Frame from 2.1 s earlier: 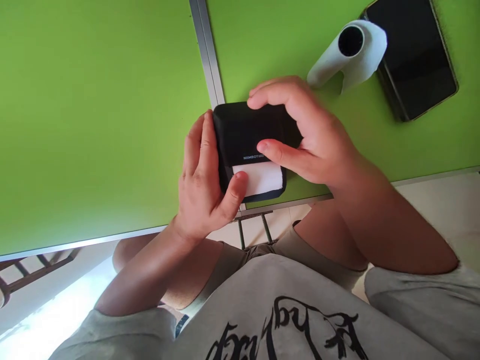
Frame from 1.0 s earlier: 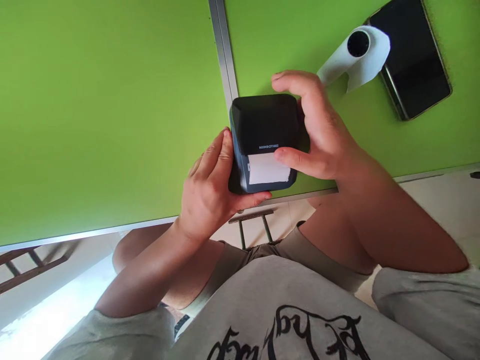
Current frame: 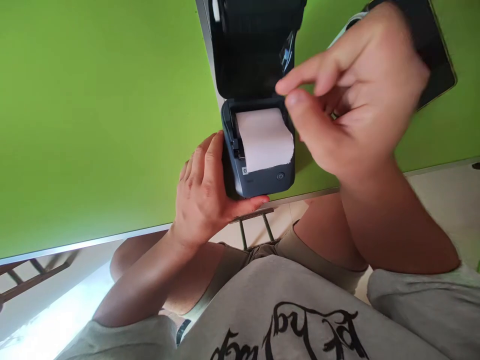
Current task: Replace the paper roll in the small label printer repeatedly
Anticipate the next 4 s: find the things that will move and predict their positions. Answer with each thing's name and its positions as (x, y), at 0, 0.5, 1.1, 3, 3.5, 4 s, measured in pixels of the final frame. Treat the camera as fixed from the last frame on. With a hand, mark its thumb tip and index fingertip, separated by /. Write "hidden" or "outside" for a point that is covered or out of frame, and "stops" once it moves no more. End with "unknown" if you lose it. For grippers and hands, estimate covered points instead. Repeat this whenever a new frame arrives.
white paper roll with narrow core: (263, 133) (261, 141) (372, 74) (313, 103) stops
thin paper roll with wide black core: (351, 25) (351, 25) (351, 25) (350, 50) (313, 81) (272, 117)
left hand: (271, 212)/(230, 129) (272, 215)/(232, 131) (270, 205)/(249, 141) (274, 197)/(252, 151) (273, 194)/(253, 151) (278, 202)/(246, 144)

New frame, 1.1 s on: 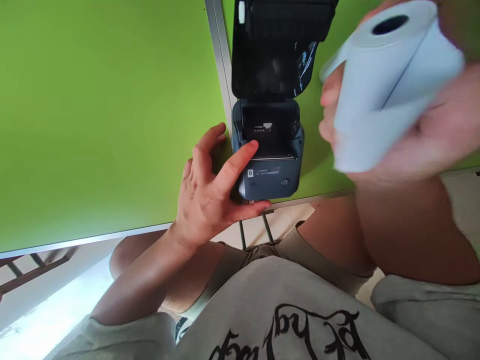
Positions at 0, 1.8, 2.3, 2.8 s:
small black label printer: (267, 143) (264, 145) (266, 144) (260, 150)
white paper roll with narrow core: (386, 80) (321, 106) stops
thin paper roll with wide black core: (335, 62) (357, 53) (318, 84) (271, 121)
left hand: (272, 208)/(254, 143) (277, 200)/(256, 153) (276, 196)/(257, 153) (280, 205)/(251, 146)
right hand: (353, 78)/(334, 50) (349, 77)/outside unknown

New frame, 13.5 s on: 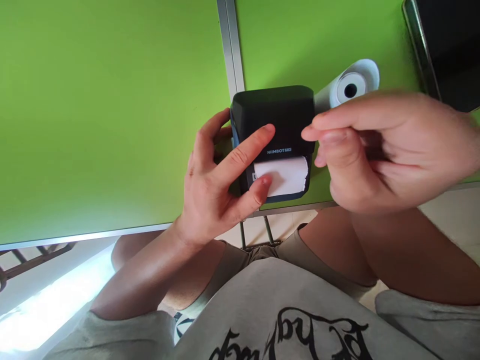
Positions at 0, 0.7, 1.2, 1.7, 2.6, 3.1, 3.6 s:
small black label printer: (274, 143) (272, 144) (272, 144) (273, 145) (272, 145) (274, 144) (280, 151)
left hand: (270, 182)/(272, 134) (281, 219)/(232, 121) (288, 222)/(252, 126) (288, 222)/(239, 122) (274, 214)/(239, 133) (276, 215)/(241, 137) (236, 180)/(233, 121)
right hand: (311, 143)/(289, 133) (288, 139)/(323, 159) (275, 152)/(350, 155) (307, 132)/(333, 172) (305, 128)/(333, 172) (297, 163)/(329, 155) (314, 124)/(347, 142)

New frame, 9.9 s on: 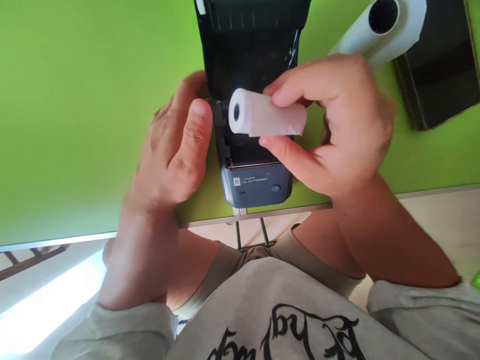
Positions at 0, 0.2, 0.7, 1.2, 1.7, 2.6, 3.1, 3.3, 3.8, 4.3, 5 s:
white paper roll with narrow core: (267, 114) (261, 114) (254, 121) (256, 145) (251, 151) (265, 174) (261, 177) stops
left hand: (209, 105)/(222, 82) (220, 109)/(224, 131) (222, 108)/(230, 130) (241, 138)/(231, 119) (264, 163)/(234, 114) (269, 172)/(231, 103) (258, 158)/(237, 105) (255, 155)/(239, 103) (255, 156)/(240, 102) (256, 158)/(239, 104) (259, 150)/(237, 102)
right hand: (274, 130)/(262, 111) (263, 132)/(259, 120) (267, 134)/(262, 135) (266, 153)/(266, 157) (262, 172)/(269, 180) (318, 82)/(325, 84) (258, 152)/(254, 108) (254, 155)/(249, 108) (257, 148)/(250, 115) (253, 154)/(247, 124) (254, 152)/(249, 129)

